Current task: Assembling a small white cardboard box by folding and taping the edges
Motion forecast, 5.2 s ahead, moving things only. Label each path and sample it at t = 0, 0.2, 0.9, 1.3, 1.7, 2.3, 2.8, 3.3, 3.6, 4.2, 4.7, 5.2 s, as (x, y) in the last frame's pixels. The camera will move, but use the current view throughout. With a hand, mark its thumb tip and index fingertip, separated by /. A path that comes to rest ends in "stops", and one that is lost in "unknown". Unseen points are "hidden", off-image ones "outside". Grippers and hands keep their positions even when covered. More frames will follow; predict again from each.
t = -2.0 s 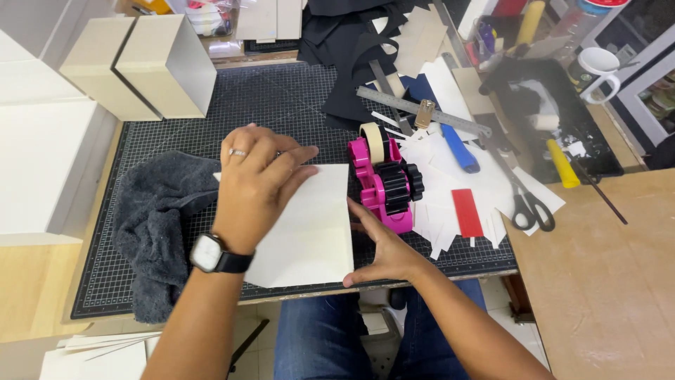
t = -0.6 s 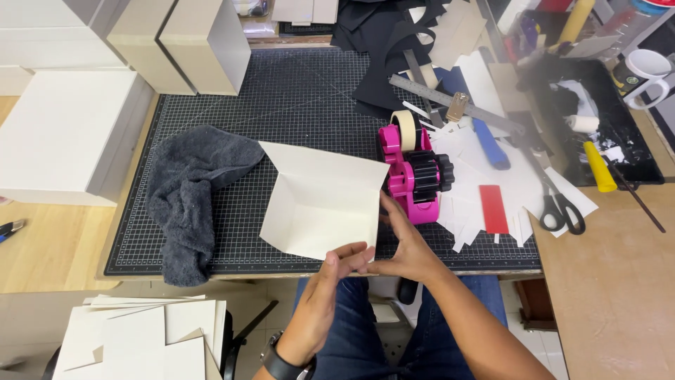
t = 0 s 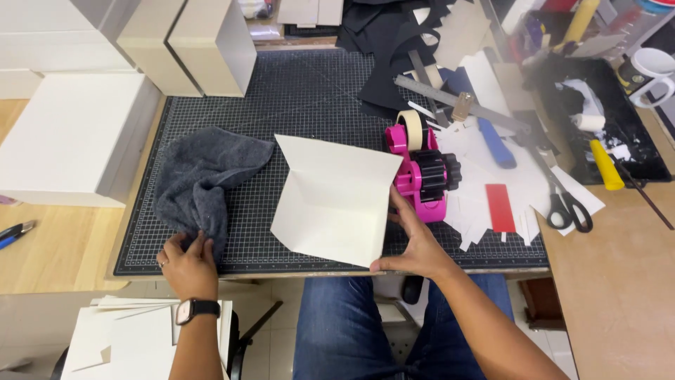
white cardboard box: (333, 201) (331, 202) (346, 226) (329, 211) (332, 209) (332, 211) (332, 211) (334, 211) stops
left hand: (209, 241)/(201, 234) (209, 240)/(194, 240) (378, 184)/(369, 182) (348, 234)/(374, 193) (349, 244)/(379, 199) (351, 244)/(382, 201) (350, 247)/(382, 202) (382, 266)/(386, 204) stops
right hand: (368, 272)/(389, 183) (367, 271)/(388, 184) (373, 271)/(393, 191) (372, 268)/(392, 195) (370, 266)/(389, 202) (370, 264)/(389, 204) (370, 264)/(389, 205) (371, 265)/(389, 203) (371, 264)/(389, 205) (372, 263)/(390, 215) stops

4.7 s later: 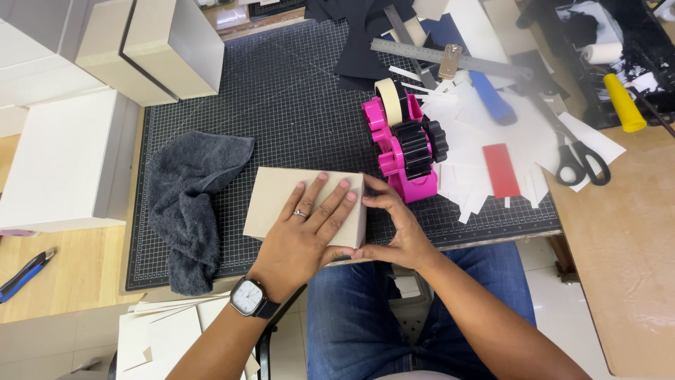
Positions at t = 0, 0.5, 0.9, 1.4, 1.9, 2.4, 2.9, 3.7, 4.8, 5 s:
left hand: (357, 254)/(357, 196) (358, 254)/(357, 195) (356, 248)/(357, 195) (354, 248)/(356, 219) (349, 235)/(355, 217) (358, 247)/(356, 216) (358, 248)/(358, 219) stops

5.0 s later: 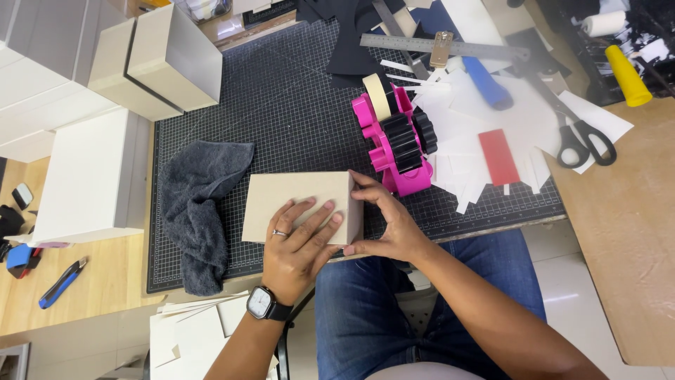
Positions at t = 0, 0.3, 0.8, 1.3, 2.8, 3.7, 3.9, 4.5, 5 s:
white cardboard box: (302, 208) (301, 208) (292, 210) (286, 211) (283, 211) (284, 209) stops
piece of masking tape: hidden hidden hidden (412, 159) (356, 207) (346, 227) (341, 229) (338, 232) (348, 229)
left hand: (345, 242)/(342, 216) (339, 237)/(342, 216) (334, 230)/(336, 210) (330, 231)/(331, 213) (319, 225)/(327, 205) (331, 230)/(329, 205) (337, 217)/(332, 207) (336, 235)/(337, 207) (334, 235)/(338, 207)
right hand: (343, 253)/(351, 194) (343, 254)/(351, 194) (422, 112)/(408, 112) (417, 112)/(422, 116) (376, 209)/(372, 204) (366, 227)/(360, 226) (368, 225)/(362, 226) (356, 225)/(360, 233) (360, 217)/(371, 218)

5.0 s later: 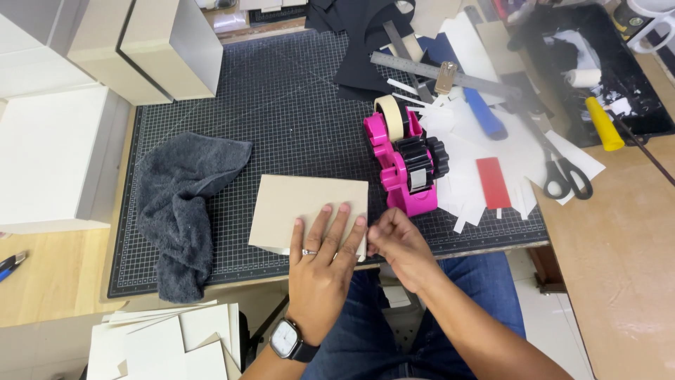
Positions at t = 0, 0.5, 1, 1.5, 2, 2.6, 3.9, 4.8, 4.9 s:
piece of masking tape: (418, 179) (418, 179) (418, 180) (373, 196) stops
left hand: (354, 247)/(363, 219) (353, 251)/(355, 215) (346, 216)/(358, 190) (344, 208)/(354, 188) (355, 195)/(355, 188) (360, 189)/(352, 188) (346, 203)/(355, 185) (358, 193)/(359, 192) (363, 190)/(362, 190)
right hand: (372, 231)/(382, 232) (371, 252)/(388, 232) (420, 180)/(426, 175) (388, 195)/(382, 195) (380, 191)/(374, 192) (380, 190)/(375, 193) (377, 194)/(373, 194) stops

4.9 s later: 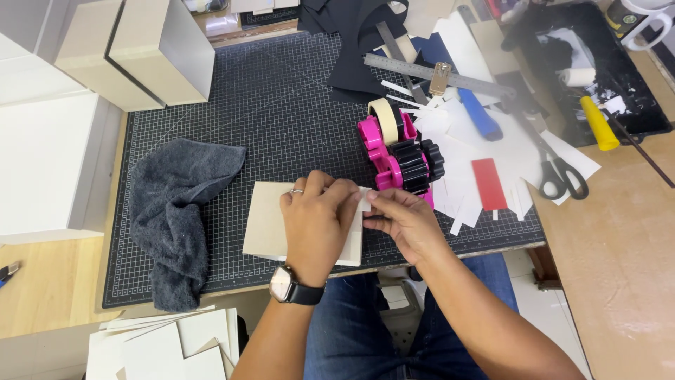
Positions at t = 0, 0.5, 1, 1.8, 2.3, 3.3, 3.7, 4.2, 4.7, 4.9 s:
piece of masking tape: hidden hidden hidden hidden (414, 188) (381, 215) (362, 218) stops
left hand: (357, 194)/(356, 193) (366, 202)/(360, 193) (363, 216)/(356, 192) (330, 224)/(353, 214) (339, 215)/(355, 196) (334, 217)/(349, 199) (340, 217)/(348, 197) (346, 225)/(349, 196) (351, 223)/(350, 193) (351, 211)/(349, 190)
right hand: (370, 196)/(368, 198) (365, 201)/(364, 206) (366, 190)/(364, 192) (446, 154)/(444, 146) (426, 135)/(424, 143) (391, 215)/(388, 210) (369, 217)/(368, 218) stops

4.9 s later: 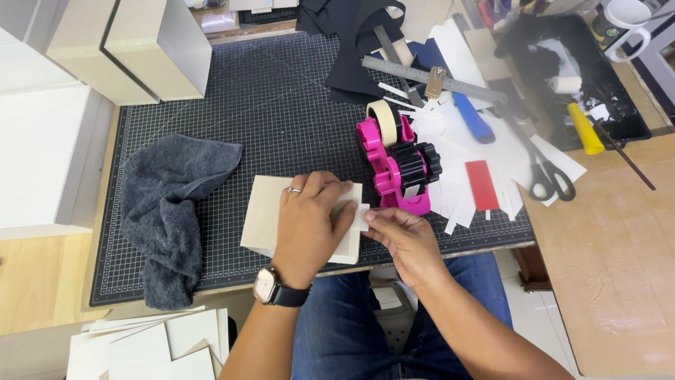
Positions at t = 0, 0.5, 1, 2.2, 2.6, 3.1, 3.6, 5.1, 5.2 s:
red plastic scraper: (482, 185) (482, 185) (482, 185) (482, 185) (482, 177) (355, 234) (357, 216) (385, 197) (374, 215)
left hand: (352, 207)/(350, 187) (355, 222)/(349, 180) (345, 246)/(362, 201) (350, 251)/(350, 200) (347, 260)/(348, 202) (339, 262)/(335, 176) (344, 262)/(330, 172) (342, 266)/(339, 186) (343, 265)/(339, 186)
right hand: (368, 216)/(366, 216) (365, 217)/(363, 218) (364, 219)/(371, 224) (418, 209)/(424, 218) (475, 185)/(494, 178) (375, 239)/(356, 227) (371, 221)/(360, 208) (382, 203)/(386, 196) (371, 219)/(376, 211)

